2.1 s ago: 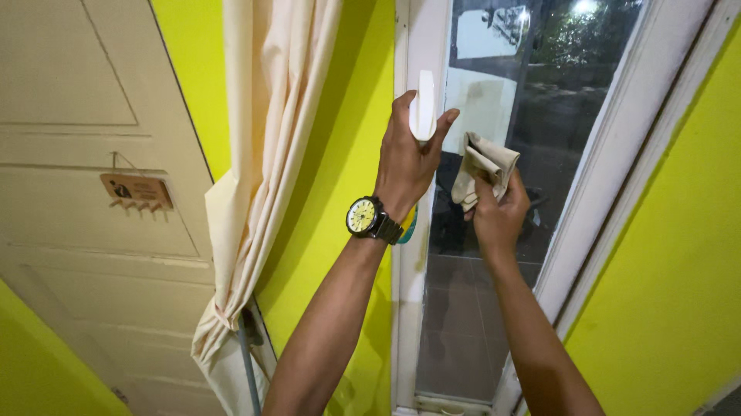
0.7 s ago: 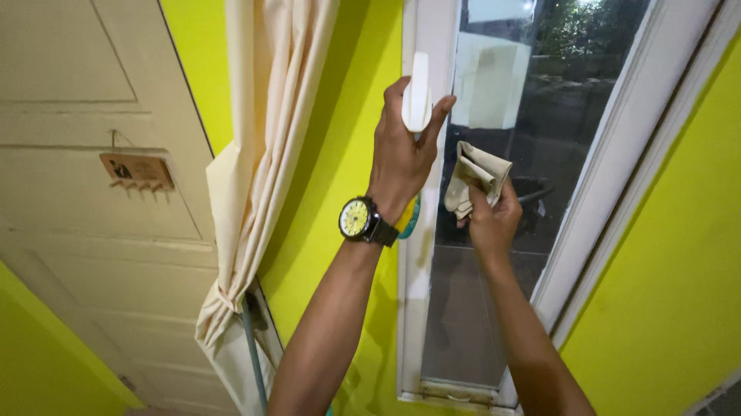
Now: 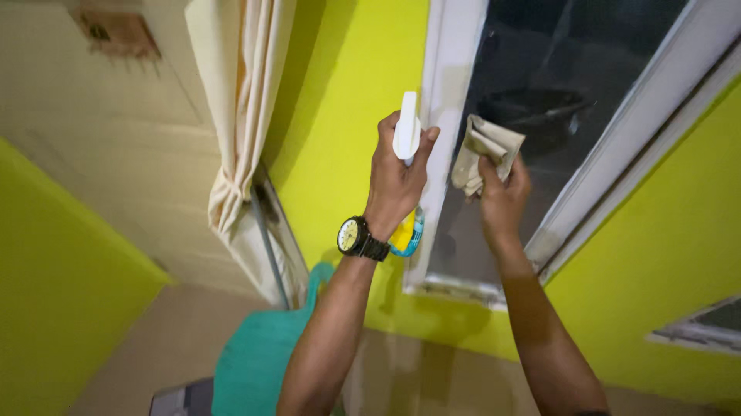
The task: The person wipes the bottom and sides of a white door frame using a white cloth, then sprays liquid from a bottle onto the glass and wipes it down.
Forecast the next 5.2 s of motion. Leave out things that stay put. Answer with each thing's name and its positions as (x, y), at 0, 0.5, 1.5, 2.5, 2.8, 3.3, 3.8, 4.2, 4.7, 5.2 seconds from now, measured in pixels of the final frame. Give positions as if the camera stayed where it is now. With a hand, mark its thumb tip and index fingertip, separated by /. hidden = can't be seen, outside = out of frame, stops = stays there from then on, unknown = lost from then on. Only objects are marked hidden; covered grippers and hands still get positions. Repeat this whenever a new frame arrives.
spray bottle with white nozzle and yellow label: (406, 164) (368, 252) (299, 346) (314, 361) (316, 358) (313, 356) (311, 359) (331, 366) stops
folded white cloth: (485, 153) (431, 209) (350, 293) (363, 325) (367, 333) (370, 345) (373, 354) (396, 353) (437, 351) (442, 349)
left hand: (434, 134)/(409, 117) (384, 234)/(362, 210) (305, 336)/(273, 323) (316, 373)/(304, 337) (317, 366)/(305, 334) (316, 365)/(302, 331) (315, 374)/(296, 330) (334, 365)/(320, 322) (389, 358)/(376, 326) (403, 358)/(391, 337)
right hand: (484, 158)/(488, 142) (429, 212)/(429, 200) (351, 294)/(346, 288) (364, 326)/(362, 319) (367, 334)/(367, 327) (369, 346)/(369, 344) (373, 357)/(373, 354) (396, 354)/(397, 354) (440, 351)/(443, 344) (444, 349)/(449, 343)

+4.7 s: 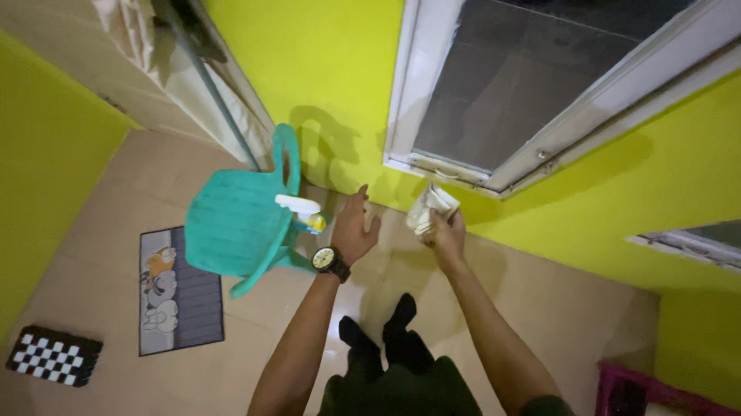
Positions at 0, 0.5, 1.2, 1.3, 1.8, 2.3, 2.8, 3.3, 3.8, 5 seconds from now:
folded white cloth: (430, 209) (433, 203) (436, 175) (439, 168) (438, 164) (438, 166) (433, 171) (449, 180) (447, 183) (404, 171)
left hand: (378, 218)/(364, 185) (392, 212)/(380, 190) (396, 194)/(390, 179) (398, 190)/(393, 174) (403, 186)/(400, 168) (405, 189)/(402, 171) (407, 190)/(402, 172) (402, 194)/(398, 177) (403, 196)/(399, 177) (388, 191)/(385, 175)
right hand: (433, 210)/(437, 202) (435, 203)/(441, 196) (435, 182)/(439, 173) (440, 181)/(443, 162) (436, 180)/(433, 158) (441, 180)/(434, 159) (435, 184)/(433, 164) (449, 193)/(447, 173) (445, 196)/(443, 176) (406, 188)/(402, 166)

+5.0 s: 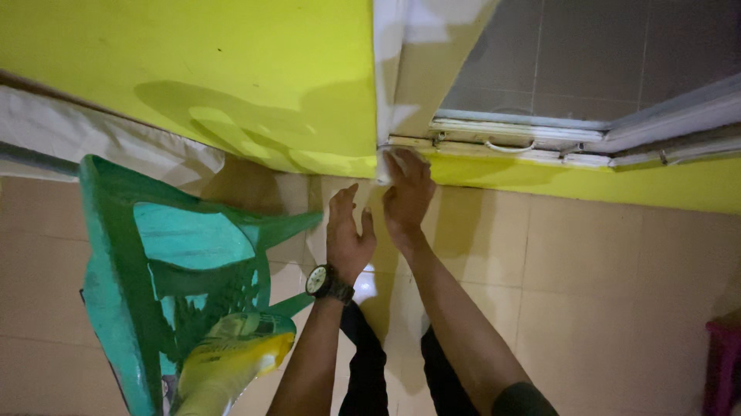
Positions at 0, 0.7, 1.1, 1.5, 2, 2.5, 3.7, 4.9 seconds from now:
folded white cloth: (391, 164) (392, 162) (394, 159) (387, 160) (385, 166) (391, 164) (409, 174) (398, 164)
left hand: (366, 211)/(356, 183) (362, 207)/(348, 178) (361, 206)/(347, 177) (356, 206)/(340, 175) (353, 206)/(334, 173) (349, 211)/(328, 179) (355, 212)/(332, 178) (367, 215)/(347, 181)
right hand: (399, 191)/(386, 156) (395, 183)/(395, 145) (400, 183)/(402, 148) (377, 157)/(390, 142) (381, 167)/(390, 152) (387, 170)/(394, 145) (412, 177)/(423, 154) (408, 160)/(401, 154)

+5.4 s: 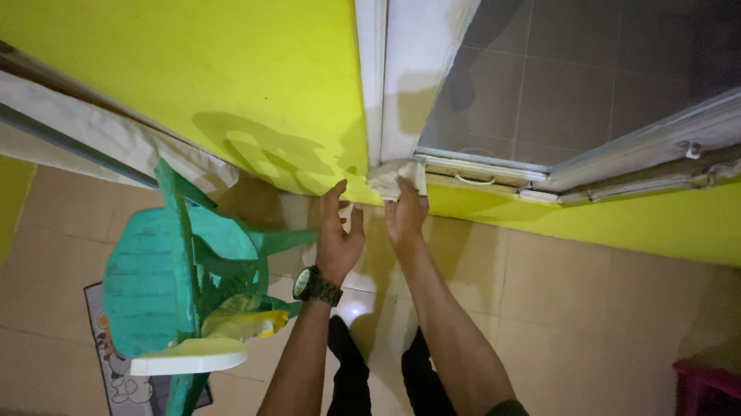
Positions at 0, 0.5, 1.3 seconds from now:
right hand: (401, 179)/(406, 170) (387, 171)/(384, 165) (386, 176)/(390, 160)

